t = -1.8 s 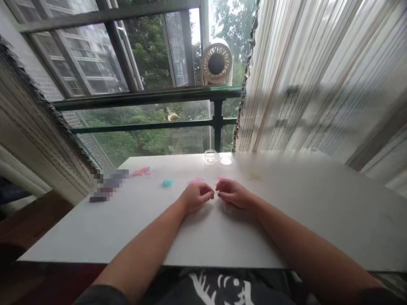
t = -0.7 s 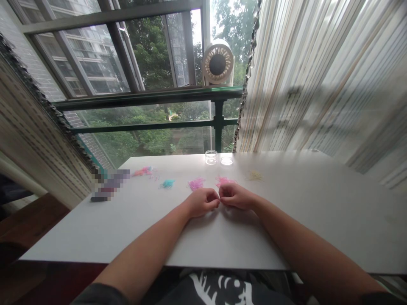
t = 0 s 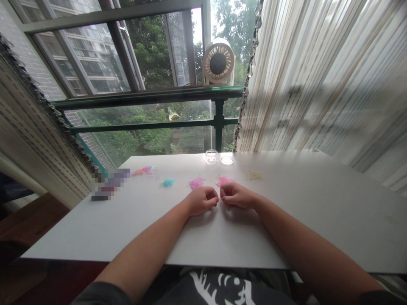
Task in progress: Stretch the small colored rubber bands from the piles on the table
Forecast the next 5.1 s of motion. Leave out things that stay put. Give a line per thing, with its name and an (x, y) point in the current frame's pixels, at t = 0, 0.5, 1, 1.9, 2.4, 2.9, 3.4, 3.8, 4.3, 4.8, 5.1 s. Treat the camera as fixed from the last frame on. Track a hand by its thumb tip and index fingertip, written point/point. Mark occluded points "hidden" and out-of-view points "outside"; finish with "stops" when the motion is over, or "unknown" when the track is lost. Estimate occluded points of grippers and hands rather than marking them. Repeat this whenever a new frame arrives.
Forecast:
small chain of linked rubber bands: (221, 201) (227, 207) stops
left hand: (217, 201)/(217, 202) (214, 198)/(214, 199) (215, 199)/(215, 200) (194, 183)/(195, 184) (194, 182)/(195, 183) (189, 179)/(195, 175) (194, 180)/(197, 177) (196, 184)/(200, 183) (195, 182)/(200, 179) (192, 180)/(200, 176) (182, 171)/(187, 165)
right hand: (224, 202)/(227, 199) (221, 198)/(221, 194) (221, 200)/(224, 198) stops

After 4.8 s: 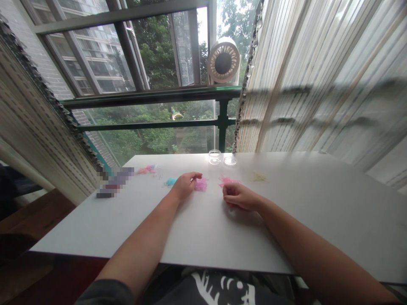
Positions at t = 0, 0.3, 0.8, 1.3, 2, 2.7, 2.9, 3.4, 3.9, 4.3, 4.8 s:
small pink rubber band: hidden hidden hidden hidden (165, 180) (204, 181) (222, 188) (222, 196) stops
left hand: (195, 180)/(203, 176) (185, 170)/(191, 165) (155, 180)/(156, 176) (158, 178)/(158, 179) (164, 178)/(163, 178) (202, 180)/(202, 181) (222, 190)/(221, 190) (221, 196)/(220, 198) stops

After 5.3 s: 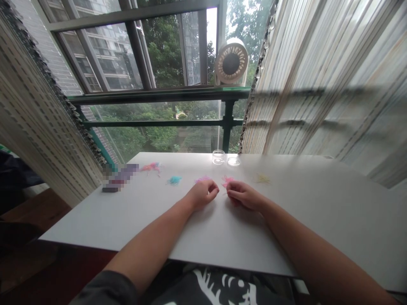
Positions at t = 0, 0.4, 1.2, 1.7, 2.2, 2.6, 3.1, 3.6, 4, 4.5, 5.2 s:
left hand: (218, 191)/(218, 193) (224, 196)/(223, 196) (218, 193)/(219, 195) (222, 197)/(222, 198) (219, 195)/(219, 196) (175, 175)/(175, 175) (172, 179)/(173, 178) (165, 175)/(170, 173) (148, 178)/(150, 173) (159, 178)/(158, 178) (193, 174)/(194, 175)

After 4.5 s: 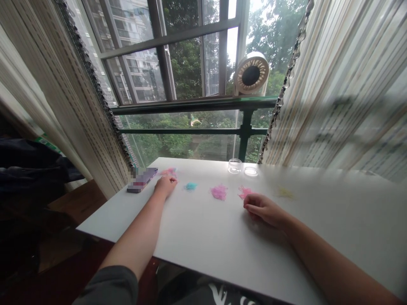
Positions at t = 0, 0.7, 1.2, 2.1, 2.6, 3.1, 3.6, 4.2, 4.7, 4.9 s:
small chain of linked rubber bands: (252, 218) (253, 218) (254, 220) (255, 218) (246, 210) stops
left hand: (177, 183)/(176, 183) (212, 181)/(212, 182) (238, 201)/(239, 201) (243, 210)/(242, 208) (240, 206)/(241, 207) stops

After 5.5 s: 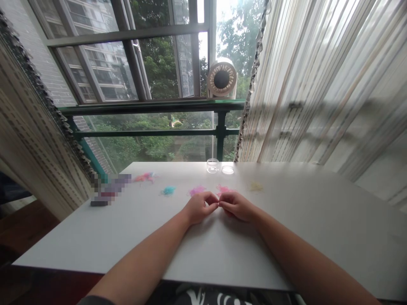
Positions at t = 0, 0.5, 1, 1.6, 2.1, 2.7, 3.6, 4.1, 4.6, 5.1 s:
small chain of linked rubber bands: (219, 204) (219, 204) (220, 205) (221, 205) (229, 217) (230, 218) (230, 216) (221, 208) stops

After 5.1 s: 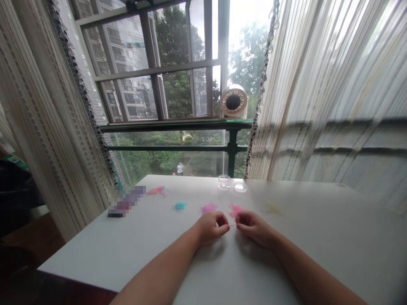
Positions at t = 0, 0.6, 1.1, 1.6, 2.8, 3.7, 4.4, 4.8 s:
small chain of linked rubber bands: (233, 226) (244, 236) (245, 239) (245, 240) (244, 238) (240, 235) (242, 236) (242, 238)
small pink rubber band: hidden hidden hidden hidden hidden (223, 213) (233, 223) (233, 224)
left hand: (229, 228)/(228, 229) (200, 204)/(200, 204) (206, 208)/(207, 207) (204, 207)/(209, 206) (159, 204)/(157, 201) (222, 212)/(223, 211) (231, 224)/(231, 221) (232, 223)/(233, 222)

